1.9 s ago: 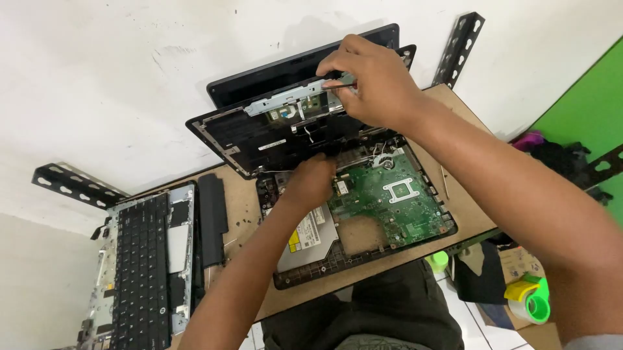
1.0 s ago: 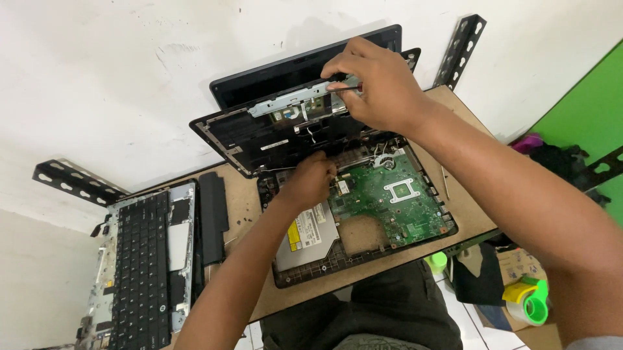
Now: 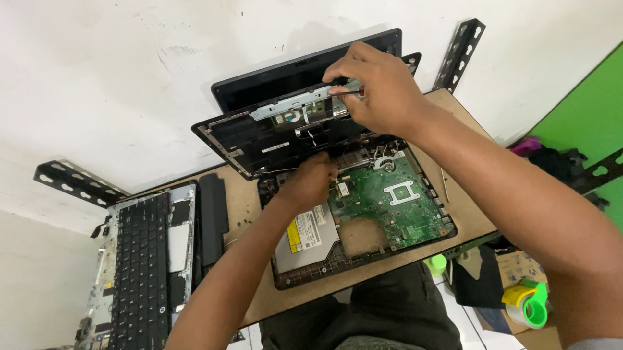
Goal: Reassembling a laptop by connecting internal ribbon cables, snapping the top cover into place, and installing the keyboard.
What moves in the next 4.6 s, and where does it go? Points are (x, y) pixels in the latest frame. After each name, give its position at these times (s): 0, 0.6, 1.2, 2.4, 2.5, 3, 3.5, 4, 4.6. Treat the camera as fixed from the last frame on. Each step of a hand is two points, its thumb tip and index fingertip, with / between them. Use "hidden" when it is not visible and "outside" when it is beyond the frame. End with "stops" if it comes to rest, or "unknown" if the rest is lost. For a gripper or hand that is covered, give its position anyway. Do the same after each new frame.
black laptop top cover: (301, 123) (307, 134) (309, 140) stops
thin dark metal tool: (349, 92) (356, 116) (359, 124) (361, 122) stops
left hand: (317, 187)/(328, 189) (326, 183)/(333, 186) (327, 187)/(338, 175) (324, 193)/(335, 187) (326, 195)/(335, 187) (322, 191)/(336, 185) (329, 192)/(334, 186) (331, 190)/(337, 185) (322, 186)/(336, 179)
right hand: (343, 92)/(325, 78) (345, 109)/(332, 99) (345, 112)/(335, 112) (353, 112)/(337, 106) (347, 113)/(336, 106) (353, 112)/(338, 108) stops

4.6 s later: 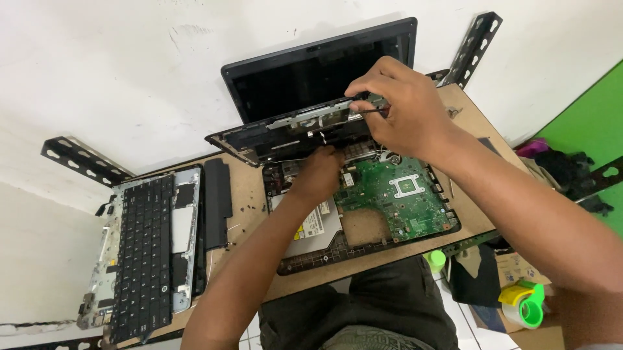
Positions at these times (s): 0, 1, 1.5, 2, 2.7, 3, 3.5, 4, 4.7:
left hand: (325, 176)/(340, 169) (335, 178)/(341, 172) (335, 179)/(346, 163) (333, 182)/(342, 172) (337, 183)/(340, 171) (340, 186)/(344, 174) (334, 170)/(345, 165) (331, 172)/(340, 170) (330, 174)/(338, 173)

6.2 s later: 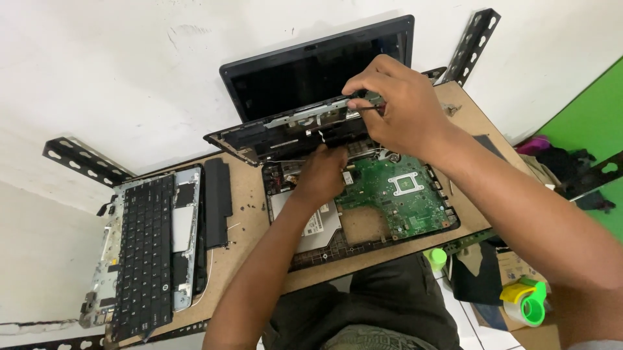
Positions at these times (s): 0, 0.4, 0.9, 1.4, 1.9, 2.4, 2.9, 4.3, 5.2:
thin dark metal tool: (369, 107) (368, 106) (366, 104) (365, 105) (366, 105) (366, 109) (367, 111) (368, 122) (368, 122)
right hand: (357, 98)/(345, 92) (357, 97)/(344, 90) (356, 95)/(342, 89) (356, 98)/(342, 90) (358, 99)/(342, 91) (359, 102)/(342, 92) (359, 103)/(344, 96) (365, 111)/(344, 101) (362, 112)/(344, 102)

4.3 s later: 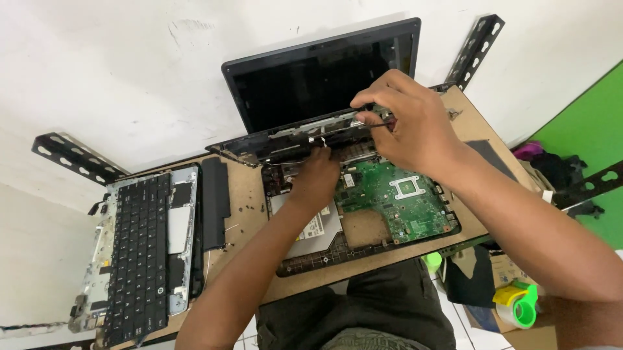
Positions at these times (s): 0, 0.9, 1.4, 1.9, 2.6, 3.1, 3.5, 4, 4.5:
left hand: (320, 176)/(333, 167) (329, 174)/(337, 180) (325, 177)/(338, 169) (333, 173)/(336, 169) (334, 173)/(341, 158) (335, 174)/(338, 167) (335, 174)/(338, 165) (335, 174)/(335, 173) (341, 172)/(342, 161)
right hand: (373, 114)/(354, 104) (370, 115)/(354, 105) (371, 112)/(354, 104) (360, 109)/(352, 107) (359, 103)/(352, 103) stops

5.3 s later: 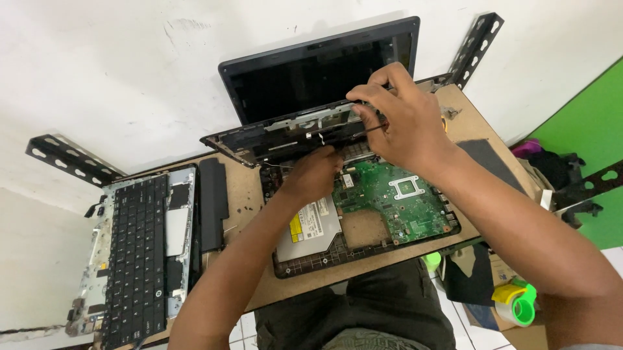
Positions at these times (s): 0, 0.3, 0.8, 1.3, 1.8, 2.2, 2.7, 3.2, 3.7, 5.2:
black laptop top cover: (319, 129) (319, 129) (318, 130) (321, 138) (334, 167) (340, 187) (354, 200) (352, 204) stops
thin dark metal tool: (374, 127) (373, 127) (373, 128) (377, 137) (395, 178) (413, 220) (428, 260) (423, 243) (405, 155) (348, 163)
left hand: (325, 177)/(337, 174) (323, 178)/(336, 177) (324, 183)/(336, 179) (333, 180)/(339, 170) (250, 214)/(263, 213) (251, 178)/(249, 176) (273, 199)/(263, 182) (272, 206)/(260, 187) (271, 209)/(260, 186) (265, 188)/(259, 187)
right hand: (358, 103)/(352, 94) (358, 103)/(352, 94) (357, 102)/(350, 95) (360, 111)/(353, 110) (383, 159)/(378, 153) (388, 200)/(386, 196) (403, 235)/(402, 235) (407, 234)/(402, 222) (401, 163)/(408, 144) (346, 180)/(340, 174)

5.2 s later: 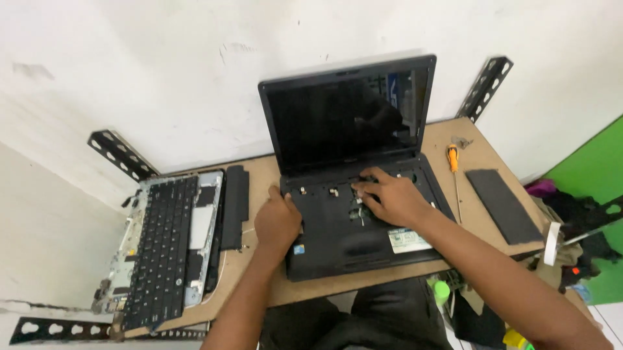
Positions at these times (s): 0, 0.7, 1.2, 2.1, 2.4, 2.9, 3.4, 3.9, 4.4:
thin dark metal tool: (364, 179) (353, 178) (299, 181) (301, 179) (298, 180) (303, 175) (304, 172) (306, 173) (309, 165)
left hand: (286, 196)/(280, 196) (293, 197)/(285, 183) (298, 198)/(285, 182) (302, 197)/(291, 175) (302, 196)/(299, 175) (304, 194)/(302, 177) (314, 191)/(304, 178) (305, 188)/(303, 179) (306, 177)/(309, 173)
right hand: (361, 194)/(356, 189) (354, 182)/(349, 174) (305, 180)/(304, 177) (302, 185)/(306, 180) (306, 183)/(312, 183) (304, 183)/(308, 179) (310, 179)/(314, 173) (315, 177)/(318, 176) (317, 180)/(319, 176)

